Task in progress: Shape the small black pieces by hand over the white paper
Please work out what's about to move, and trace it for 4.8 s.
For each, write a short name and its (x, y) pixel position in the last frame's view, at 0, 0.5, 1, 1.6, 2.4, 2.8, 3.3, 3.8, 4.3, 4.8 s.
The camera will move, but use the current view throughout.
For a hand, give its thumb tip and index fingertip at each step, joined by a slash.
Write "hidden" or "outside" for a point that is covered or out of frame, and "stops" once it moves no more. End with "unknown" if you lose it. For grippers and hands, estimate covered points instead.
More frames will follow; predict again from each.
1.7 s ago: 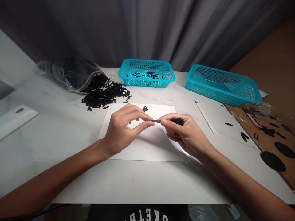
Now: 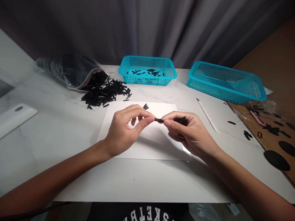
small black piece: (159, 120) (160, 123) (157, 119) (150, 115) hidden hidden hidden hidden hidden hidden
small black piece: hidden hidden hidden hidden hidden (162, 120) (161, 115) (163, 113) (164, 114) (164, 115)
handful of small black pieces: (181, 121) (180, 121) (179, 120) (176, 119) (172, 122) (171, 123) (178, 119) (181, 116) (182, 115) (184, 116)
left hand: (154, 118)/(155, 122) (157, 120)/(158, 128) (152, 116)/(151, 120) (148, 118)/(150, 111) (168, 122)/(174, 121) (158, 120)/(159, 120) (156, 116)/(158, 117) (157, 114)/(158, 115) (159, 113)/(158, 115) (161, 111)/(162, 120)
right hand: (164, 120)/(163, 124) (164, 121)/(163, 125) (163, 120)/(161, 123) (159, 117)/(157, 121) (155, 128)/(164, 132) (155, 127)/(157, 131) (163, 115)/(158, 119) (166, 113)/(165, 116) (167, 113)/(167, 119) (169, 112)/(172, 123)

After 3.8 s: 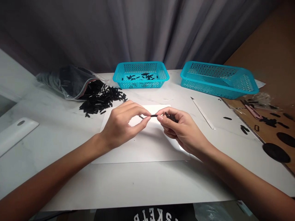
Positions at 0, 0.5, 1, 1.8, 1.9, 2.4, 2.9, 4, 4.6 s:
left hand: (149, 117)/(150, 118) (150, 116)/(150, 118) (151, 114)/(154, 122) (152, 114)/(152, 119) (153, 115)/(151, 119) (153, 115)/(154, 115) (153, 113)/(154, 118) (156, 119)/(156, 119) (155, 117)/(155, 118)
right hand: (157, 116)/(157, 119) (158, 116)/(159, 121) (159, 114)/(164, 124) (160, 115)/(161, 123) (159, 115)/(159, 123) (159, 115)/(155, 118) (159, 117)/(158, 120) (161, 116)/(157, 118) (162, 116)/(158, 117)

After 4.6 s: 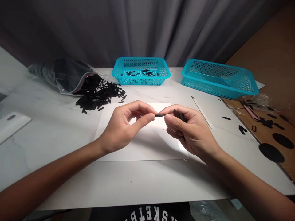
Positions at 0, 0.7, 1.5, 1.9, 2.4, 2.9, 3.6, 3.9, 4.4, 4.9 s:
small black piece: (160, 115) (163, 122) (161, 129) (164, 133) (163, 134) (164, 136) (165, 138) (165, 139) (164, 142) (165, 145)
handful of small black pieces: (179, 115) (174, 117) (182, 123) (184, 126) (184, 126) (187, 128) (187, 129) (184, 129) (181, 129) (180, 130)
left hand: (156, 115)/(157, 116) (163, 129)/(157, 113) (166, 130)/(158, 131) (166, 136)/(156, 136) (172, 137)/(156, 140) (172, 142)/(157, 143) (164, 142)/(160, 146) (170, 146)/(160, 146) (174, 148)/(161, 150) (167, 149)/(168, 149)
right hand: (164, 114)/(160, 116) (161, 118)/(159, 122) (166, 125)/(158, 126) (166, 129)/(161, 132) (166, 131)/(163, 135) (165, 136)/(164, 134) (166, 137)/(163, 134) (165, 137)/(162, 135) (161, 139)/(159, 137) (162, 140)/(158, 139)

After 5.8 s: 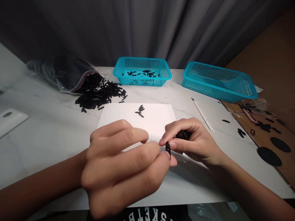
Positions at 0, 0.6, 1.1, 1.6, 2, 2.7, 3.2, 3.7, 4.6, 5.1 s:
small black piece: (168, 150) (170, 142) (162, 134) (165, 133) (164, 132) (165, 135) (165, 135) (165, 134) (166, 139) (167, 140)
handful of small black pieces: (183, 135) (186, 133) (189, 132) (193, 134) (192, 135) (194, 137) (193, 136) (192, 136) (192, 137) (195, 139)
left hand: (168, 151)/(161, 159) (168, 148)/(160, 145) (154, 139)/(154, 140) (153, 144)/(159, 139) (152, 140)/(158, 137) (152, 149)/(158, 145) (154, 150)/(159, 146) (155, 148)/(158, 143) (144, 148)/(156, 150) (156, 156)/(161, 149)
right hand: (165, 146)/(161, 144) (169, 141)/(165, 141) (165, 136)/(166, 138) (166, 140)/(168, 140) (165, 139)/(167, 139) (165, 144)/(168, 142) (167, 140)/(167, 143) (165, 144)/(167, 143) (165, 145)/(167, 144) (165, 148)/(168, 144)

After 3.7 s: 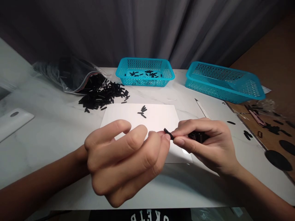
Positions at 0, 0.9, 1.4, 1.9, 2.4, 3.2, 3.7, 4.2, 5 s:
small black piece: (169, 134) (170, 138) (171, 139) (171, 140) (171, 140) outside hidden hidden hidden
small black piece: hidden hidden hidden hidden hidden hidden hidden (159, 130) (163, 121)
handful of small black pieces: (197, 136) (197, 137) (200, 139) (201, 139) (202, 140) (247, 110) (208, 98) (167, 131) (186, 122)
left hand: (159, 148)/(161, 142) (148, 147)/(160, 149) (160, 155)/(164, 149) (156, 158)/(166, 152) (158, 159)/(167, 148) unknown
right hand: (169, 144)/(171, 142) (169, 145)/(171, 143) (169, 148)/(172, 144) (171, 144)/(171, 144) (171, 145)/(173, 145) (286, 71)/outside (199, 95)/(188, 97) (152, 137)/(150, 139) (166, 121)/(162, 121)

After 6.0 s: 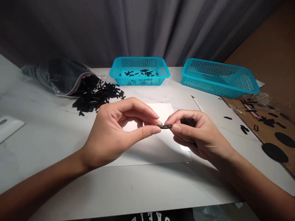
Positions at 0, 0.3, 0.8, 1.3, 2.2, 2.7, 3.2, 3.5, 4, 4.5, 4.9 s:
small black piece: (165, 126) (166, 129) (168, 132) (169, 133) (166, 133) (167, 132) (167, 133) (166, 131) (166, 130) hidden hidden
handful of small black pieces: (188, 122) (188, 123) (188, 125) (189, 126) (184, 125) (182, 126) (182, 131) (182, 130) (182, 128) (175, 124) (171, 121)
left hand: (161, 130)/(157, 121) (163, 131)/(157, 122) (160, 134)/(153, 127) (165, 134)/(148, 127) (162, 135)/(142, 128) (165, 135)/(144, 127) (163, 129)/(144, 127) (163, 127)/(152, 126) (166, 127)/(166, 124) (150, 108)/(149, 101) (160, 123)/(159, 120)
right hand: (169, 125)/(167, 127) (170, 127)/(168, 128) (172, 131)/(171, 133) (172, 133)/(173, 133) (169, 132)/(169, 134) (169, 133)/(170, 136) (168, 140)/(171, 142) (168, 137)/(169, 141) (168, 135)/(169, 139) outside/(293, 85) (157, 122)/(158, 129)

